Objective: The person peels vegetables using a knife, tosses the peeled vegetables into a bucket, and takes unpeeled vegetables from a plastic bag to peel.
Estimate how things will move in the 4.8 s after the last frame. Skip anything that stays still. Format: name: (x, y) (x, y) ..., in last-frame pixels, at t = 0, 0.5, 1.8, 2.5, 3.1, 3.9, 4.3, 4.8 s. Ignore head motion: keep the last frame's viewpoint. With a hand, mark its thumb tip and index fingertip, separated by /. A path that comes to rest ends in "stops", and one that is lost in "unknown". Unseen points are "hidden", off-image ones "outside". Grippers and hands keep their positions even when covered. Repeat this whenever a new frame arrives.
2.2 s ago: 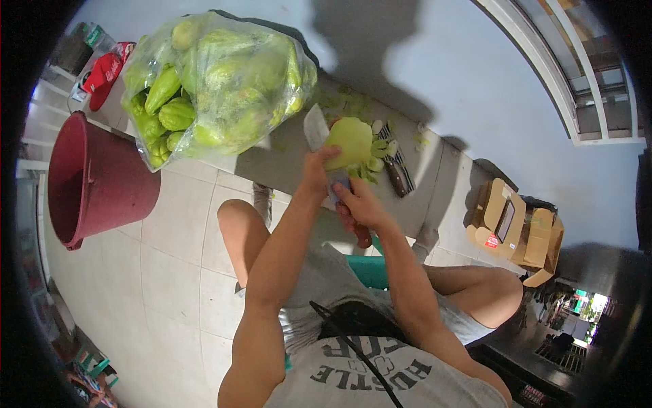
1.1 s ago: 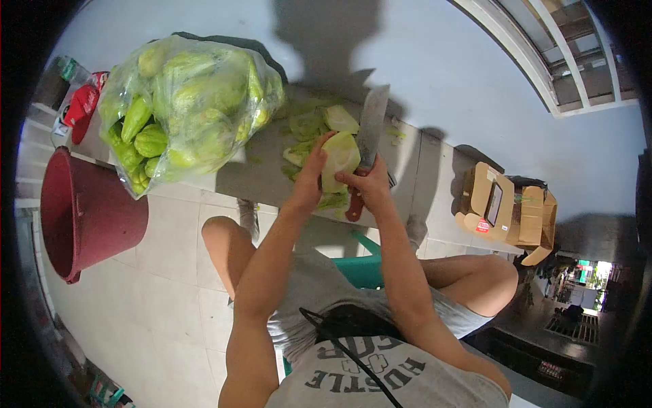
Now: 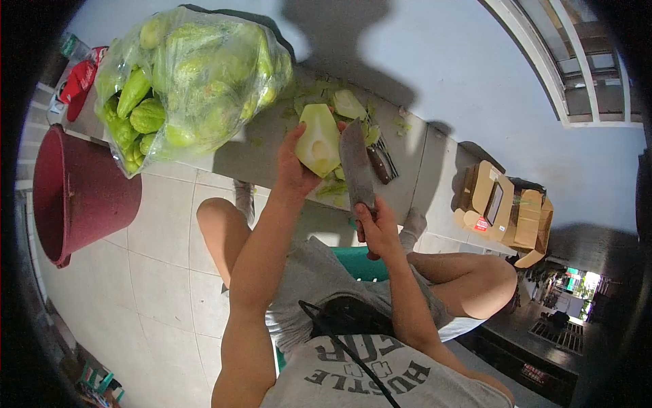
large knife with reddish-brown handle: (360, 184) (356, 184) (355, 160) (303, 176) (303, 162) (371, 135) (360, 158) (361, 165)
peeled chayote half: (318, 140) (324, 144) (332, 153) (283, 129) (294, 129) (294, 131) (301, 134) (286, 149)
left hand: (300, 124)/(328, 113) (303, 125)/(332, 121) (316, 131)/(336, 127) (255, 123)/(272, 111) (268, 123)/(288, 111) (267, 111)/(302, 100) (284, 117)/(307, 106) (274, 140)/(309, 133)
right hand: (358, 206)/(361, 210) (353, 205)/(355, 210) (349, 178)/(345, 183) (328, 209)/(328, 199) (326, 194)/(325, 183) (366, 153)/(369, 154) (354, 174)/(355, 176) (356, 179)/(357, 182)

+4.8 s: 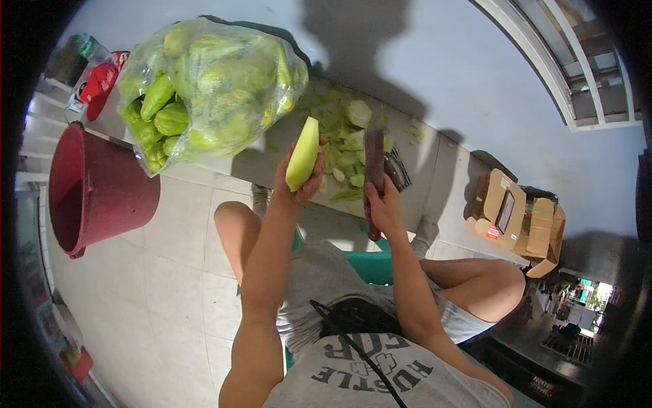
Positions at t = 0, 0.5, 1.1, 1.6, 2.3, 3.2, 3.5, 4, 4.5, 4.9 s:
large knife with reddish-brown handle: (374, 171) (376, 175) (403, 173) (405, 172) (393, 171) (368, 174) (368, 160) (366, 163) (373, 157) (326, 178)
peeled chayote half: (303, 154) (155, 203) hidden hidden hidden hidden hidden hidden hidden hidden
peeled chayote half: (360, 113) (360, 113) (360, 113) (374, 119) (331, 128) (332, 139) (347, 149) (349, 150) (328, 138) (309, 133)
left hand: (292, 145)/(324, 140) (147, 201)/(151, 195) (270, 94)/(259, 77) (362, 121)/(374, 104) (334, 117)/(333, 119) (312, 118)/(338, 117) (329, 128)/(350, 130) (335, 126)/(353, 131) (309, 124)/(332, 118) (281, 126)/(304, 114)
right hand: (368, 185)/(370, 188) (371, 188)/(375, 191) (395, 183)/(396, 186) (396, 181)/(397, 185) (386, 183)/(387, 186) (365, 190)/(364, 197) (361, 174)/(358, 183) (362, 173)/(358, 185) (367, 177)/(375, 180) (347, 208)/(348, 201)

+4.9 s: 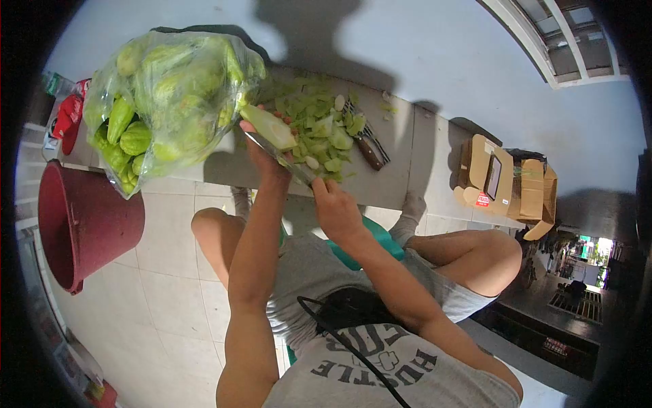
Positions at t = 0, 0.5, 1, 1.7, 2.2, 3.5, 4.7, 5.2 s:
large knife with reddish-brown handle: (293, 169) (296, 160) (299, 141) (348, 132) (348, 142) (354, 141) (335, 170) (334, 169)
peeled chayote half: (269, 125) (278, 129) (284, 129) (283, 121) (303, 121) hidden hidden hidden
whole green chayote: (119, 119) (119, 119) (119, 119) (119, 119) (119, 119) (119, 113) (99, 117) (120, 116)
left hand: (238, 124)/(262, 107) (249, 126)/(274, 110) (273, 121)/(283, 113) (269, 114)/(282, 100) (295, 124)/(290, 105) (120, 123)/(110, 121) (114, 111)/(108, 129) (135, 115)/(122, 119)
right hand: (320, 197)/(320, 189) (322, 192)/(320, 180) (313, 163)/(314, 150) (341, 150)/(345, 153) (341, 161)/(344, 163) (355, 151)/(362, 149) (337, 184)/(341, 178) (336, 184)/(343, 182)

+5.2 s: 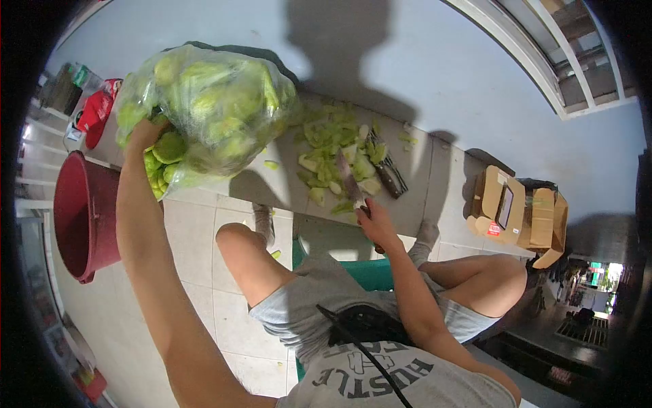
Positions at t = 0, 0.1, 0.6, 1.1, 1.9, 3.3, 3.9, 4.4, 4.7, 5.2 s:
large knife with reddish-brown handle: (357, 196) (357, 196) (380, 182) (343, 186) (379, 168) (371, 172) (339, 183) (381, 172) (339, 191) (321, 200)
whole green chayote: (153, 122) (155, 122) (168, 175) (327, 188) (325, 180) (318, 181) (321, 189) (322, 177) (316, 177) (318, 182)
left hand: (168, 123)/(153, 126) (167, 120)/(156, 122) (183, 199)/(176, 162) (350, 198)/(335, 169) (328, 183)/(330, 162) (307, 170)/(322, 160) (332, 203)/(325, 178) (312, 173)/(323, 162) (301, 165)/(322, 164) (300, 171)/(321, 167)
right hand: (358, 209)/(364, 208) (359, 210)/(365, 208) (375, 200)/(379, 195) (366, 200)/(372, 194) (383, 183)/(389, 181) (378, 185)/(384, 184) (363, 196)/(369, 186) (382, 186)/(388, 183) (362, 202)/(366, 195) (346, 200)/(348, 196)

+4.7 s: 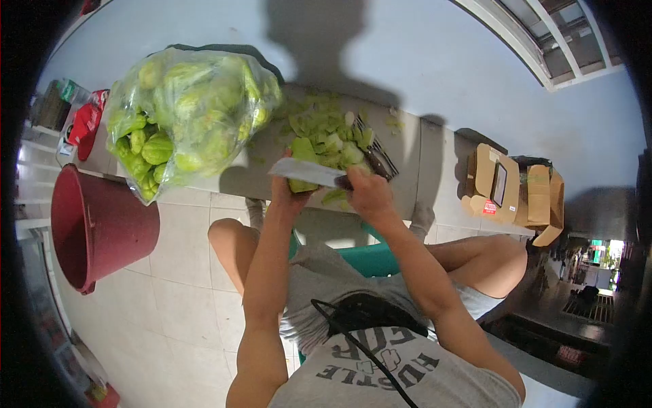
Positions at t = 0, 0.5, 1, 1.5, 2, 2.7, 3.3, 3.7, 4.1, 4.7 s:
large knife with reddish-brown handle: (326, 176) (308, 186) (330, 165) (322, 176) (334, 154) (315, 172) (325, 173) (329, 165) (334, 160) (312, 188)
whole green chayote: (303, 164) (305, 169) (306, 177) (310, 176) (308, 174) (298, 173) (301, 176) (302, 177) (304, 175) (295, 167)
left hand: (286, 153)/(307, 151) (286, 159)/(307, 154) (288, 160)/(308, 159) (289, 163)/(310, 163) (293, 158)/(313, 159) (277, 160)/(297, 154) (280, 160)/(302, 155) (284, 160)/(306, 157) (284, 158)/(308, 155) (273, 154)/(295, 149)
right hand: (350, 185)/(354, 178) (334, 184)/(335, 180) (350, 175)/(351, 167) (346, 184)/(347, 172) (355, 170)/(356, 163) (338, 183)/(341, 174) (349, 184)/(350, 173) (349, 181)/(349, 168) (349, 176)/(352, 168) (336, 188)/(340, 183)

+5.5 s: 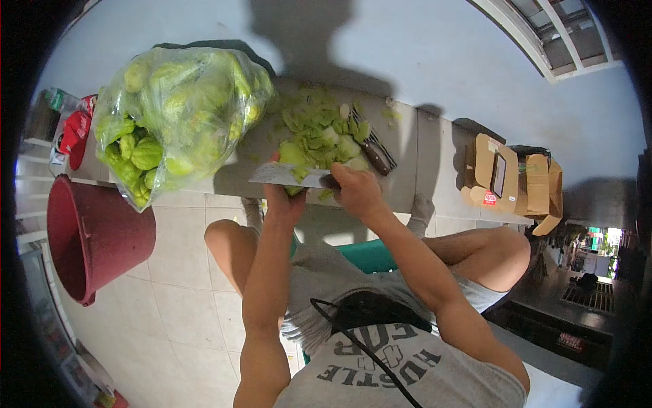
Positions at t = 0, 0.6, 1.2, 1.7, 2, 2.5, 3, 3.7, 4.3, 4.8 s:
large knife with reddish-brown handle: (308, 177) (304, 180) (312, 166) (343, 150) (300, 179) (306, 170) (312, 167) (343, 148) (301, 176) (308, 173)
left hand: (272, 158)/(290, 151) (275, 154)/(292, 149) (271, 160)/(292, 151) (259, 155)/(280, 143) (264, 155)/(283, 145) (264, 159)/(281, 149) (267, 160)/(286, 150) (260, 158)/(280, 141) (264, 160)/(282, 147) (269, 163)/(288, 152)
right hand: (338, 185)/(340, 177) (333, 186)/(338, 177) (334, 174)/(336, 166) (347, 159)/(350, 155) (328, 180)/(331, 172) (335, 178)/(336, 167) (336, 178)/(338, 168) (342, 159)/(346, 154) (330, 183)/(335, 173) (338, 183)/(340, 171)

